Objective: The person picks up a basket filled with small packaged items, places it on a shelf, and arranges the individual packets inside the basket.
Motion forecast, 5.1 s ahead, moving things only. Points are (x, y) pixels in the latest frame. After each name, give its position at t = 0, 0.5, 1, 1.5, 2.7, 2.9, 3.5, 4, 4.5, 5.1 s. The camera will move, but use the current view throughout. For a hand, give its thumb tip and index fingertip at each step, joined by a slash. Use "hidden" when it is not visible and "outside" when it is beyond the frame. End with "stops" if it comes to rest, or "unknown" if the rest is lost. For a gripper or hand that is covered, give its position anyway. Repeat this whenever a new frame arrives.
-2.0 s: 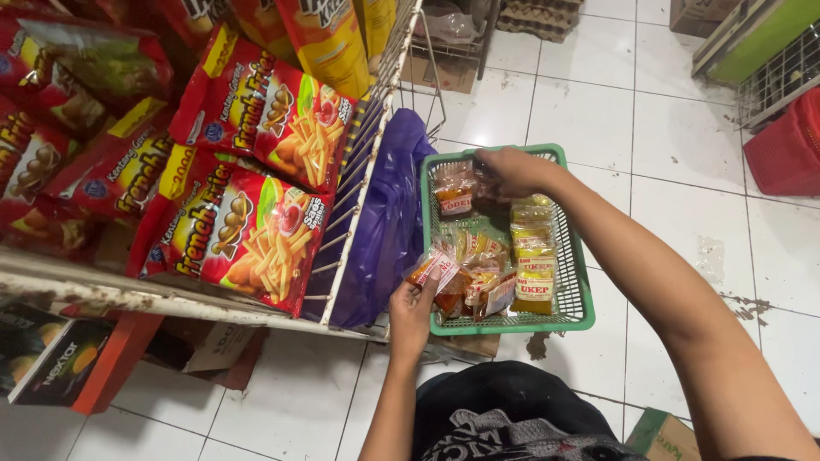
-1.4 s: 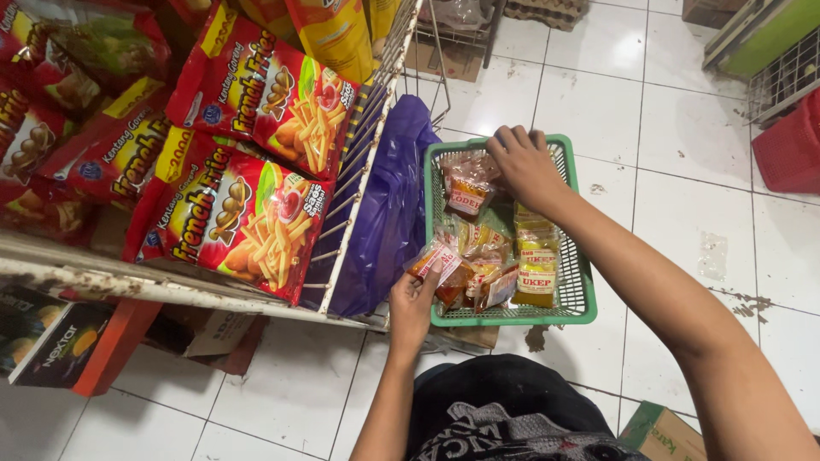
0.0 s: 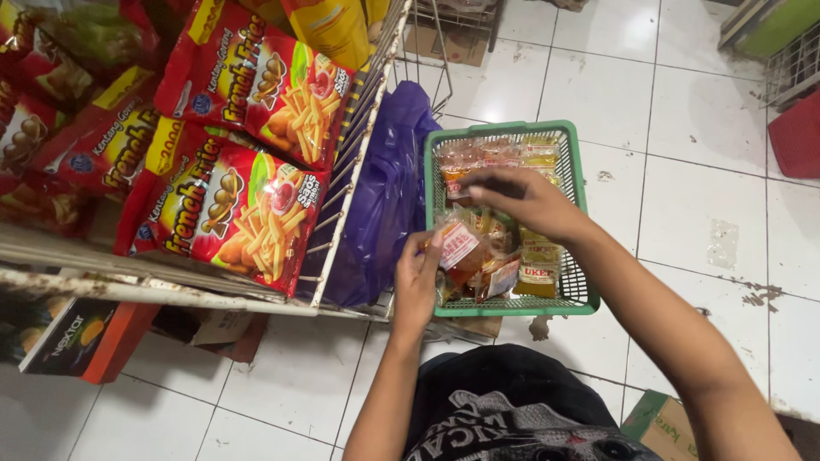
orange Sambal seasoning packet: (457, 246) (480, 244) (471, 184) (479, 194) stops
yellow Opor seasoning packet: (483, 234) (483, 234) (483, 234) (483, 234) (490, 214) (495, 219) (501, 227) (489, 179) (484, 191) (481, 197)
left hand: (437, 239)/(446, 239) (481, 249)/(469, 227) (450, 188)/(461, 149) (452, 186)/(468, 149) (471, 209)/(466, 202) (476, 199)/(475, 195) (485, 207)/(487, 197) (473, 170)/(484, 144) (477, 168)/(480, 155) (475, 170)/(473, 157)
right hand: (473, 198)/(460, 185) (499, 231)/(492, 227) (514, 231)/(507, 224) (514, 236)/(507, 229) (533, 225)/(535, 208) (526, 227)/(518, 215) (532, 229)/(532, 234) (541, 220)/(538, 215) (548, 222)/(546, 213) (566, 219)/(561, 209)

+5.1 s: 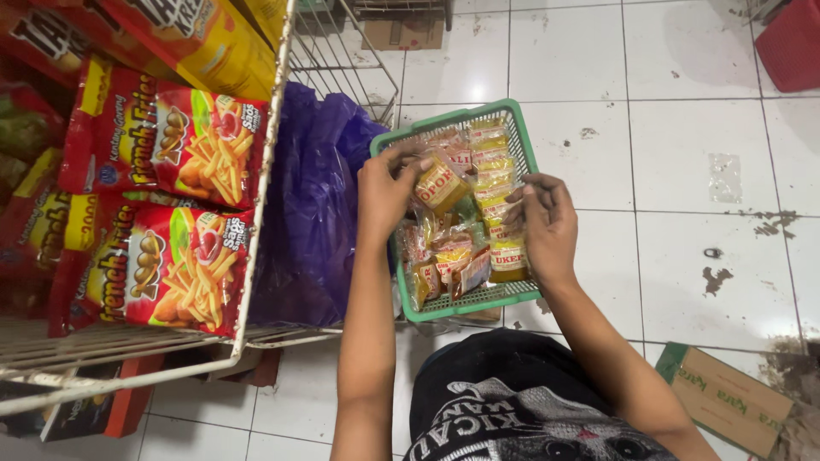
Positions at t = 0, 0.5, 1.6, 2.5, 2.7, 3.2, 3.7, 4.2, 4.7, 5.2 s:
yellow Opor seasoning packet: (438, 186) (500, 259) (510, 265) (497, 267) stops
dark red Bali seasoning packet: hidden hidden hidden hidden hidden (469, 204) (470, 202) (429, 166) (449, 191) (439, 184)
left hand: (425, 161)/(422, 147) (498, 235)/(501, 229) (510, 258)/(510, 234) (442, 239)/(447, 225) (454, 228)/(452, 210) (442, 187)/(438, 182) (441, 193)/(441, 183) (405, 153)/(408, 146) (439, 177)/(439, 169) (421, 198)/(421, 183)
right hand: (528, 190)/(523, 180) (602, 175)/(585, 166) (577, 176)/(558, 174) (571, 174)/(554, 174) (567, 176)/(550, 175) (528, 188)/(517, 184) (503, 204)/(500, 206) (494, 208)/(487, 202) stops

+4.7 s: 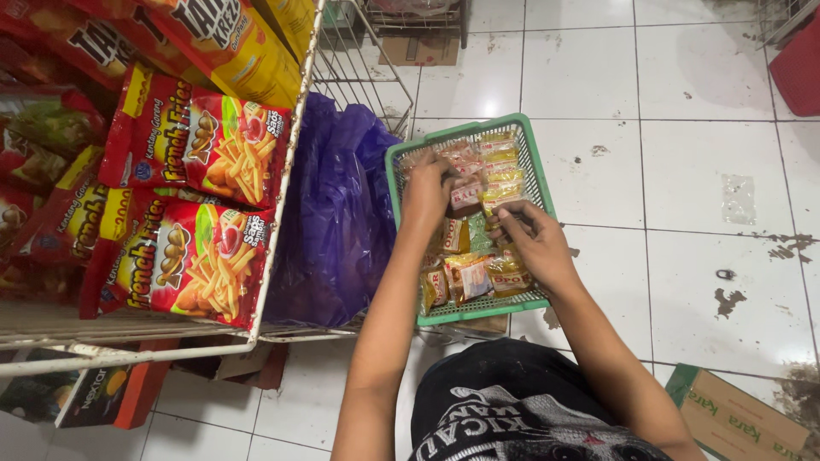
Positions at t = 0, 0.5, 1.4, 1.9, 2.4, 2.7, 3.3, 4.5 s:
dark red Bali seasoning packet: (465, 195) (447, 186) stops
yellow Opor seasoning packet: (454, 236) (454, 236) (465, 221) (461, 221) (459, 211) (450, 210) stops
dark red Bali seasoning packet: hidden hidden hidden hidden hidden hidden (426, 244) (495, 205)
left hand: (454, 182)/(453, 174) (435, 201)/(436, 186) (449, 217)/(457, 192) (452, 199)/(454, 192) (457, 198)/(456, 192) (444, 192)/(435, 171) (407, 235)/(413, 214) (425, 237)/(440, 204)
right hand: (502, 216)/(495, 215) (505, 213)/(496, 210) (492, 217)/(488, 200) (485, 227)/(489, 218) (498, 213)/(498, 211) (499, 209)/(499, 207) (493, 212)/(493, 209) (501, 211)/(508, 198)

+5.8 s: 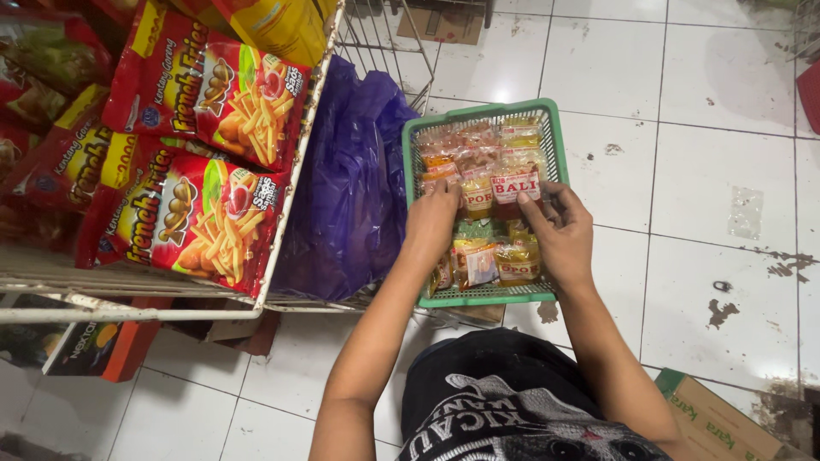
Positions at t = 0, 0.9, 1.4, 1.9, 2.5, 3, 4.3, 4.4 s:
dark red Bali seasoning packet: (515, 192) (479, 187) (469, 199) (464, 206) (452, 197) stops
yellow Opor seasoning packet: (443, 271) (443, 271) (443, 271) (443, 271) (442, 246) (471, 213) (449, 173) (453, 173)
dark red Bali seasoning packet: (478, 264) (478, 264) (478, 264) (478, 264) (480, 259) (477, 262) (474, 247) (474, 251)
left hand: (450, 205)/(452, 196) (460, 197)/(467, 165) (444, 194)/(463, 163) (439, 196)/(457, 152) (441, 239)/(435, 232) (446, 199)/(446, 196) (434, 178)/(421, 160) (438, 176)/(427, 158)
right hand: (522, 200)/(530, 188) (507, 213)/(505, 193) (516, 206)/(510, 195) (518, 204)/(513, 194) (478, 246)/(479, 235) (512, 219)/(512, 186) (481, 254)/(479, 222) (483, 260)/(478, 237)

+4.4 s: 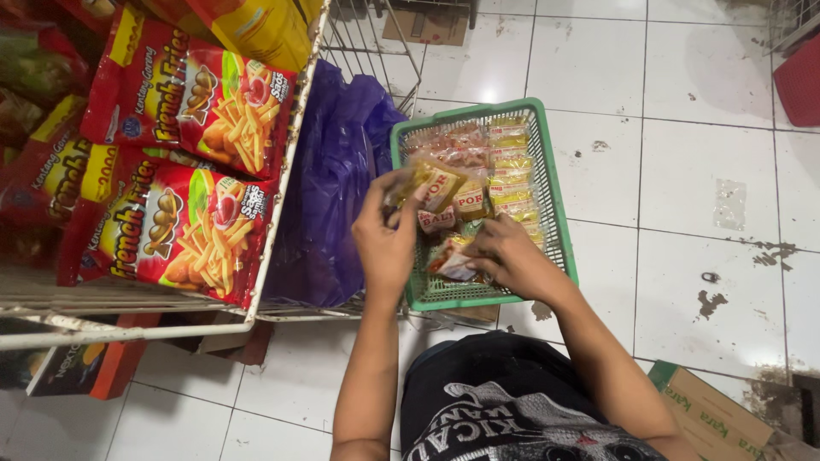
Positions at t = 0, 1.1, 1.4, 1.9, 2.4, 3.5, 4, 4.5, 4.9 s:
yellow Opor seasoning packet: (434, 187) (469, 218) (463, 211) stops
brown Lodeh seasoning packet: (442, 257) (455, 257) (453, 258) (443, 222) (444, 222) (436, 211) (442, 227) (469, 237) (468, 235)
dark red Bali seasoning packet: (461, 260) (458, 278) (457, 278) (465, 248) (490, 208) (476, 214) (484, 220) (499, 240) (501, 238)
left hand: (421, 188)/(409, 171) (444, 241)/(452, 228) (432, 243)/(439, 245) (419, 211)/(415, 206) (412, 205)/(415, 204) (441, 217)/(426, 195) (424, 215)/(433, 207) (469, 244)/(477, 220) (477, 240)/(474, 218)
right hand: (471, 267)/(465, 245) (469, 283)/(464, 267) (471, 282)/(467, 260) (484, 246)/(486, 237) (518, 212)/(520, 205) (496, 234)/(502, 200) (515, 221)/(514, 208) (510, 216)/(507, 208) (512, 210)/(514, 195)

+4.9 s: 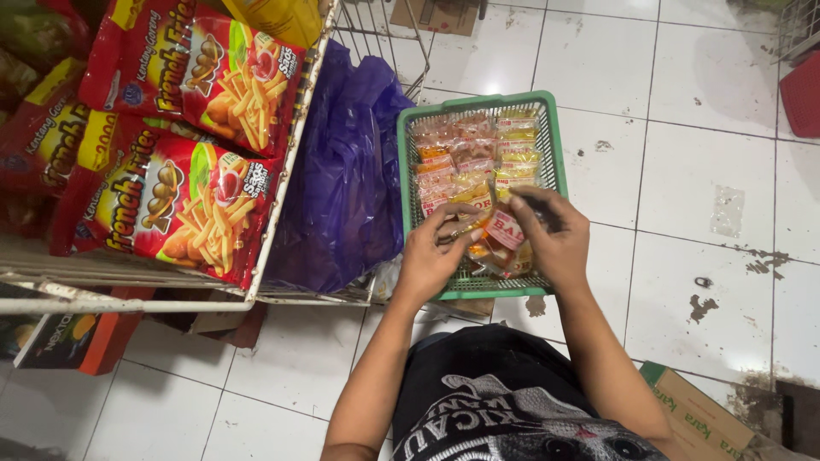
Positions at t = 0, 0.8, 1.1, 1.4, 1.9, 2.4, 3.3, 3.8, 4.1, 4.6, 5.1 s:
yellow Opor seasoning packet: (518, 262) (518, 262) (518, 262) (518, 262) (518, 262) (518, 262) (494, 250) (492, 254) (487, 240) (478, 234) (484, 228)
brown Lodeh seasoning packet: (469, 228) (460, 228) (456, 228) (456, 227) (452, 237) (445, 237) hidden hidden hidden hidden hidden
dark red Bali seasoning packet: (502, 232) (494, 229) (494, 229) (502, 231) (517, 209) (518, 207) (445, 241) (458, 243) (458, 243) hidden hidden
left hand: (477, 234)/(475, 211) (452, 219)/(463, 202) (447, 217)/(459, 202) (438, 213)/(450, 201) (448, 225)/(455, 213) (422, 236)/(439, 206) (419, 237)/(440, 201) (452, 246)/(462, 190) (460, 269)/(452, 195) (473, 240)/(473, 218) (467, 222)/(481, 206)
right hand: (514, 204)/(516, 190) (516, 212)/(516, 206) (516, 205)/(515, 203) (521, 201)/(521, 200) (550, 189)/(548, 190) (551, 190)/(550, 189) (501, 210)/(498, 204) (493, 245)/(495, 225) (495, 240)/(494, 226) (519, 208)/(519, 200) (515, 211)/(515, 203)

